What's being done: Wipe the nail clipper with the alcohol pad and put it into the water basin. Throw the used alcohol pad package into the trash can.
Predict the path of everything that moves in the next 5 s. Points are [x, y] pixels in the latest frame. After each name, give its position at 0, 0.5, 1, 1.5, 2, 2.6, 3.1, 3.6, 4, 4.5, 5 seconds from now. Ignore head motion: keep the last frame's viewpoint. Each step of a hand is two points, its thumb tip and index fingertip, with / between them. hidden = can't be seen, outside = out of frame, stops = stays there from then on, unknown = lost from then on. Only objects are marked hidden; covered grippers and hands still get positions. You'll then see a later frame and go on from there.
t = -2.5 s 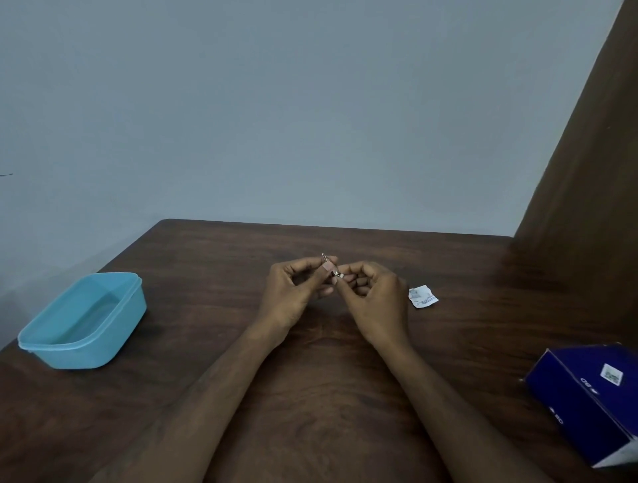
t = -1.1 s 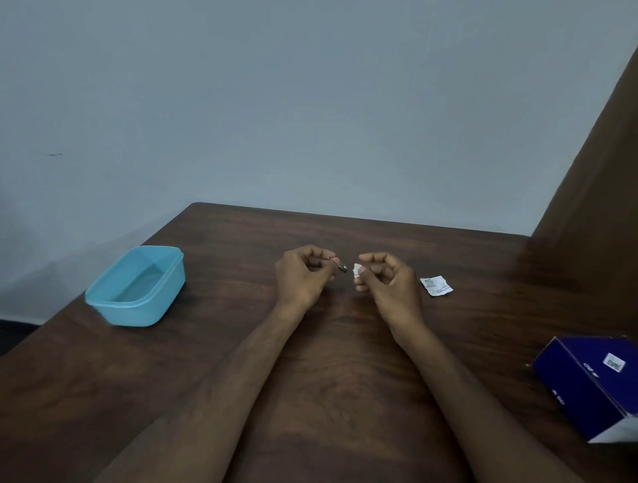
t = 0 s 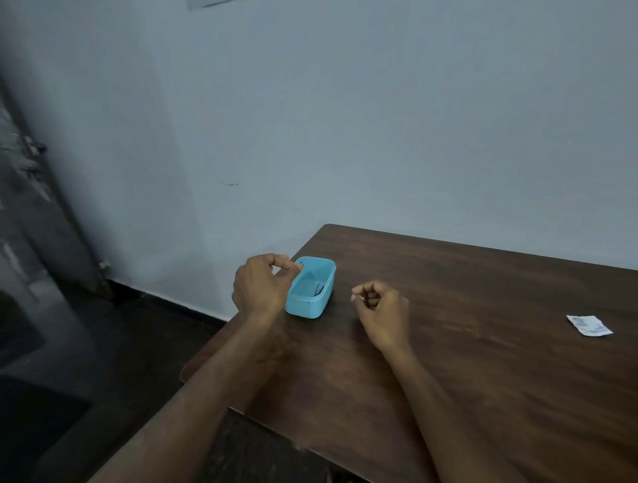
metal nail clipper: [299, 266] [311, 292] [311, 294] hidden hidden hidden [303, 288] stops
small white alcohol pad: [353, 298] [356, 299] hidden hidden hidden hidden [418, 296] [521, 294] [522, 292] [529, 294] [635, 304]
left hand: [300, 261]/[291, 270] [307, 282]/[302, 272] [305, 286]/[295, 277] [308, 283]/[294, 265] [312, 283]/[296, 265] [332, 299]/[296, 266] [397, 278]/[401, 264] [523, 293]/[521, 296] [515, 289]/[516, 290] [523, 291]/[520, 299] [580, 306]/[555, 297]
right hand: [355, 298]/[354, 295] [357, 299]/[356, 295] [356, 298]/[355, 295] [356, 297]/[355, 294] [355, 297]/[354, 294] [357, 297]/[356, 293] [415, 298]/[417, 295] [525, 295]/[526, 294] [522, 298]/[526, 295] [527, 294]/[528, 297] [635, 302]/outside

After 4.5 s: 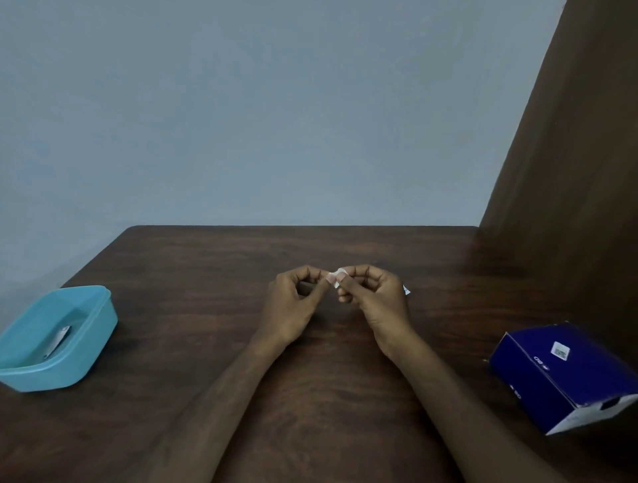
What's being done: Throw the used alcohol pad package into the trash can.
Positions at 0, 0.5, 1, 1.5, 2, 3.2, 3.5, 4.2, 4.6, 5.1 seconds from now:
small white alcohol pad: [339, 276] [420, 263] [394, 265] [344, 264] [338, 274] hidden hidden [347, 276] [349, 277] [335, 284]
printed white alcohol pad package: [406, 290] [406, 290] [361, 296] [318, 278] [322, 284] [335, 291] [336, 299] [318, 283] stops
left hand: [332, 275]/[332, 283] [383, 275]/[367, 268] [371, 298]/[360, 293] [322, 276]/[319, 284] [321, 280]/[321, 290] [340, 300]/[341, 270] [345, 313]/[345, 277] [328, 294]/[320, 271] stops
right hand: [337, 276]/[341, 277] [420, 261]/[424, 261] [395, 264]/[400, 264] [344, 281]/[339, 271] [336, 278]/[335, 281] [344, 296]/[344, 294] [344, 302]/[341, 297] [351, 276]/[355, 265] [352, 276]/[355, 280] [337, 287]/[341, 289]

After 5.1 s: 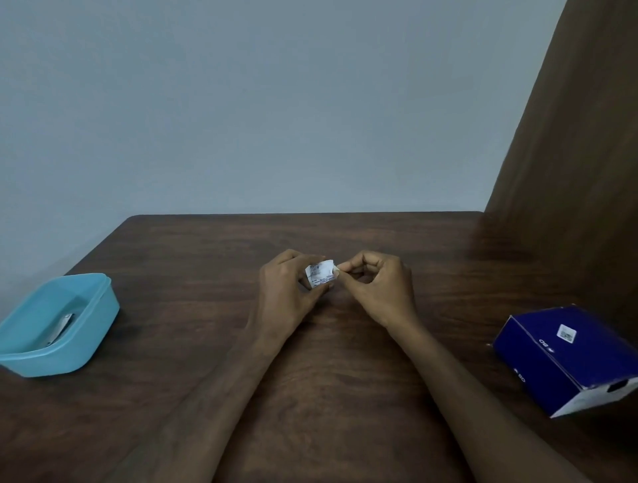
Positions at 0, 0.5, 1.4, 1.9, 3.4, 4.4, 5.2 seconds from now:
printed white alcohol pad package: [320, 273] [321, 277] [327, 276] [332, 276] [324, 273] [322, 274] [333, 274]
left hand: [332, 283]/[325, 259] [333, 284]/[331, 265] [340, 285]/[335, 265] [330, 273]/[336, 261] [319, 260]/[327, 256] [328, 274]/[324, 261] [321, 275]/[327, 269]

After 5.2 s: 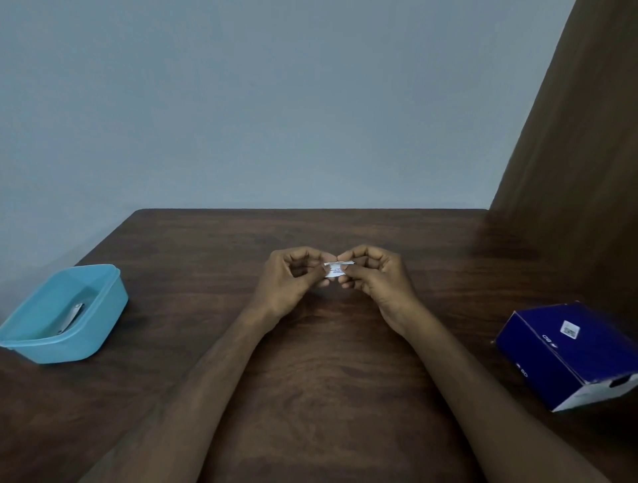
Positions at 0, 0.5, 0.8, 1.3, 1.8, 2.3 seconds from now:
printed white alcohol pad package: [338, 269] [337, 268] [350, 262] [328, 256] [349, 266] [614, 451]
left hand: [327, 269]/[332, 264] [335, 271]/[330, 262] [341, 266]/[341, 258] [326, 254]/[322, 247] [344, 269]/[343, 260] [550, 451]/[522, 363]
right hand: [344, 271]/[340, 264] [337, 270]/[346, 259] [346, 263]/[354, 262] [347, 268]/[347, 248] [348, 269]/[347, 272] [627, 455]/[622, 432]

